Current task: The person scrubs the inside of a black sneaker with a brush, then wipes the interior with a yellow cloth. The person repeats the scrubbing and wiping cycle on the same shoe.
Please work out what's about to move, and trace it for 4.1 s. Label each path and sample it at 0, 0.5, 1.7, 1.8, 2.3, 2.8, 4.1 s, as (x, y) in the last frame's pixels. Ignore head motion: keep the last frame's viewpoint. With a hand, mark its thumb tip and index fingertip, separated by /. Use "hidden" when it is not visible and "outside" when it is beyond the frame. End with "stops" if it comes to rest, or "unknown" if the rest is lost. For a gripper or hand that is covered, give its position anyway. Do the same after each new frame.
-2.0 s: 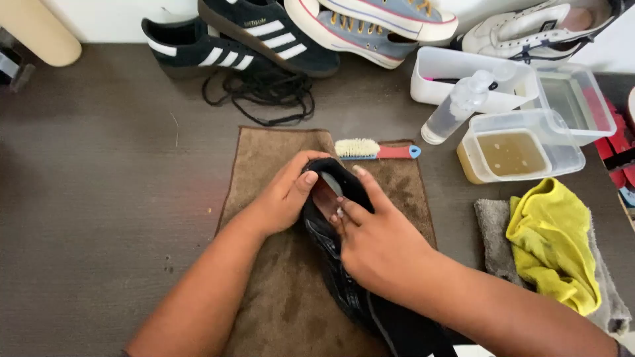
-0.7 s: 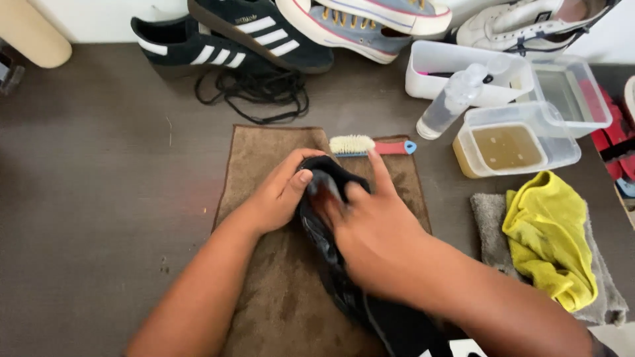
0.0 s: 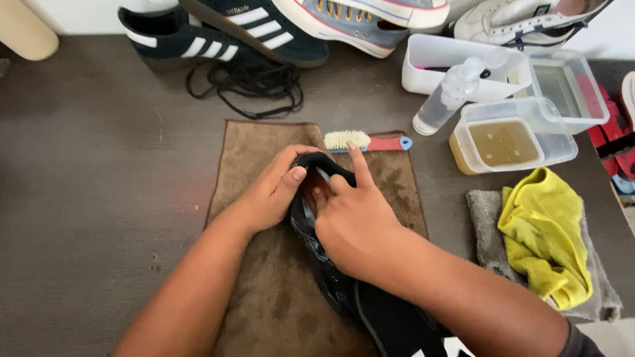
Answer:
black sneaker: (337, 256) (338, 256) (339, 256) (342, 255) (351, 252) (352, 253) (349, 241)
wooden brush with dark bristles: (319, 192) (319, 195) (318, 193) (321, 203) (382, 182) (412, 198) (401, 177)
yellow cloth: (545, 236) (545, 236) (545, 236) (545, 236) (545, 236) (545, 236) (553, 215)
right hand: (332, 229)/(317, 195) (332, 230)/(320, 191) (335, 219)/(313, 179) (333, 236)/(328, 195) (411, 146)/(404, 165) (392, 157)/(409, 173) (523, 249)/(528, 225)

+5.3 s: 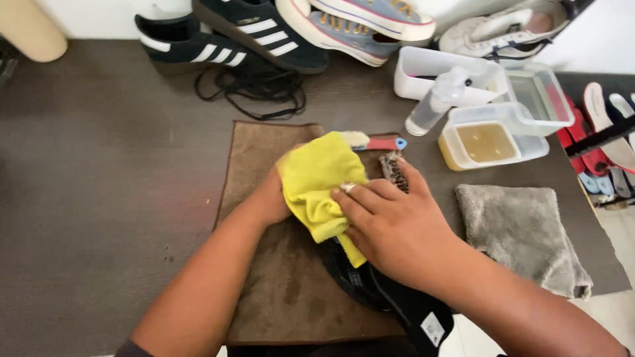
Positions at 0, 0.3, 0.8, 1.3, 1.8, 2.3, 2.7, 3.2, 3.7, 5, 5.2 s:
black sneaker: (357, 258) (357, 255) (358, 253) (360, 252) (364, 242) (367, 251) (361, 247) (356, 245) stops
yellow cloth: (321, 188) (320, 187) (329, 206) (340, 217) (346, 198) (332, 208) (325, 201) (313, 190) (314, 201) (327, 196) (318, 186)
left hand: (303, 162)/(315, 148) (307, 165)/(318, 150) (308, 162)/(321, 148) (307, 163)/(321, 150) (299, 177)/(301, 171) (301, 213)/(312, 209) (312, 190)/(298, 161) (301, 180)/(300, 162) (310, 172)/(303, 154) (309, 157)/(322, 145) (307, 156)/(322, 145)
right hand: (348, 223)/(332, 187) (346, 229)/(325, 187) (344, 228)/(337, 214) (355, 256)/(345, 217) (379, 216)/(383, 200) (351, 231)/(350, 208) (342, 213)/(330, 195) (332, 205)/(314, 176) (325, 208)/(336, 203) (359, 238)/(345, 223) (342, 219)/(325, 200)

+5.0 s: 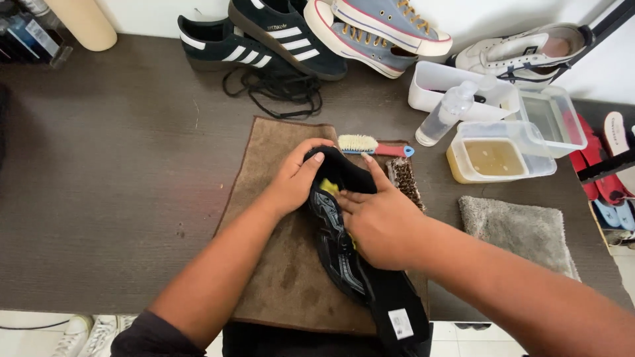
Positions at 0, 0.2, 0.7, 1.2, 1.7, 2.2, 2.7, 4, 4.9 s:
black sneaker: (357, 243) (355, 240) (357, 236) (356, 236) (359, 235) (359, 231) (358, 223) (349, 213) (353, 219)
yellow cloth: (331, 190) (325, 182) (327, 186) (339, 197) (351, 208) (351, 208) (351, 208) (322, 149) (325, 153)
red-handled brush with white bristles: (376, 147) (376, 147) (376, 147) (376, 147) (376, 147) (374, 143) (377, 139) (381, 132) (381, 132)
left hand: (319, 154)/(332, 145) (317, 153)/(332, 144) (314, 151)/(326, 139) (313, 150)/(326, 141) (315, 150)/(327, 144) (315, 147)/(328, 138) (317, 146)/(330, 136) (313, 139)/(326, 129) (310, 140)/(325, 130)
right hand: (359, 233)/(347, 220) (345, 215)/(330, 197) (350, 223)/(328, 198) (336, 196)/(320, 167) (372, 190)/(349, 160) (374, 138)/(380, 145) (389, 134)/(393, 137) (322, 171)/(322, 167) (337, 194)/(330, 172)

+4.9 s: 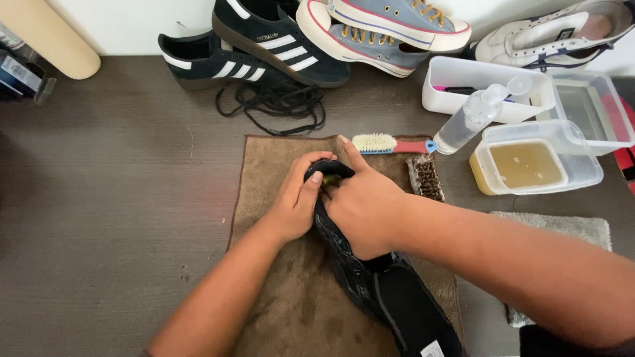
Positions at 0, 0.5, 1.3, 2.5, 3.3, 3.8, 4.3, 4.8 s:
yellow cloth: (331, 181) hidden hidden (326, 204) (370, 254) (427, 225) outside (571, 255)
left hand: (314, 172)/(330, 155) (312, 172)/(328, 155) (313, 170)/(327, 152) (314, 170)/(331, 152) (316, 171)/(334, 159) (319, 173)/(334, 154) (330, 180)/(341, 159) (330, 186)/(338, 159)
right hand: (349, 231)/(339, 201) (330, 202)/(328, 198) (329, 194)/(330, 191) (327, 196)/(325, 189) (377, 257)/(363, 256) (436, 209)/(433, 170) outside (563, 278)/(562, 243)

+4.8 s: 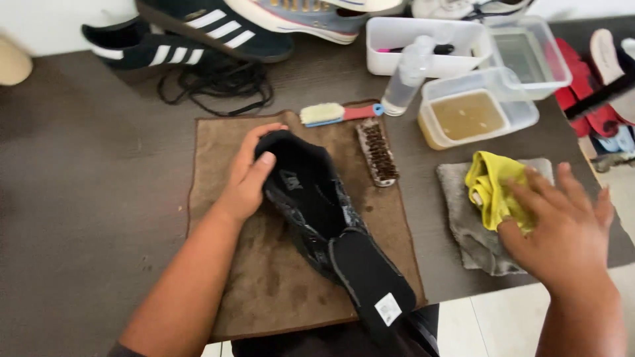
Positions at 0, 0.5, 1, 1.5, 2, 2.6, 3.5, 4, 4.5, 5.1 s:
black sneaker: (327, 226) (327, 224) (326, 224) (321, 223) (314, 229) (318, 229) (317, 227) (315, 230) (315, 225) (308, 224)
wooden brush with dark bristles: (377, 153) (377, 153) (378, 144) (354, 121) (213, 188) (269, 206) (277, 199) (271, 199) (242, 182) (224, 185)
left hand: (270, 154)/(279, 128) (295, 191)/(257, 114) (278, 202)/(272, 163) (268, 203)/(268, 154) (265, 205)/(266, 159) (269, 204)/(267, 155) (266, 209)/(274, 151) stops
right hand: (506, 216)/(504, 184) (368, 188)/(403, 166) (391, 170)/(411, 152) (408, 164)/(436, 133) (315, 226)/(290, 208) (330, 229)/(297, 186) (318, 233)/(285, 180) (325, 243)/(290, 185) (307, 224)/(301, 209) (303, 213)/(308, 211)

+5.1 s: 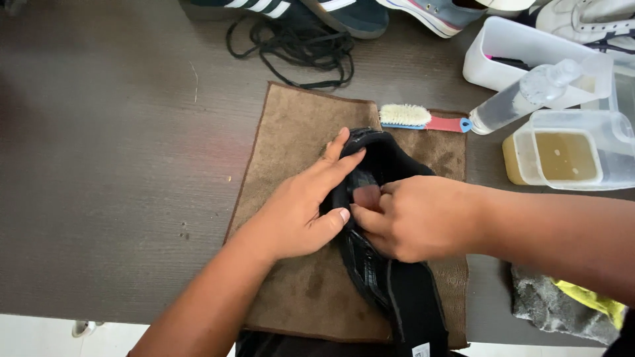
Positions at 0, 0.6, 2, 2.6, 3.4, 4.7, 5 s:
wooden brush with dark bristles: (371, 210) (374, 217) (366, 192) (375, 214) (366, 198) (370, 198) (370, 190)
left hand: (341, 214)/(361, 152) (333, 214)/(364, 153) (331, 218)/(369, 155) (328, 216)/(368, 155) stops
right hand: (378, 225)/(381, 224) (388, 230)/(393, 224) (395, 220)/(402, 221) (389, 237)/(390, 238) (380, 211)/(389, 209) (387, 212)/(395, 214) (394, 214)/(402, 214)

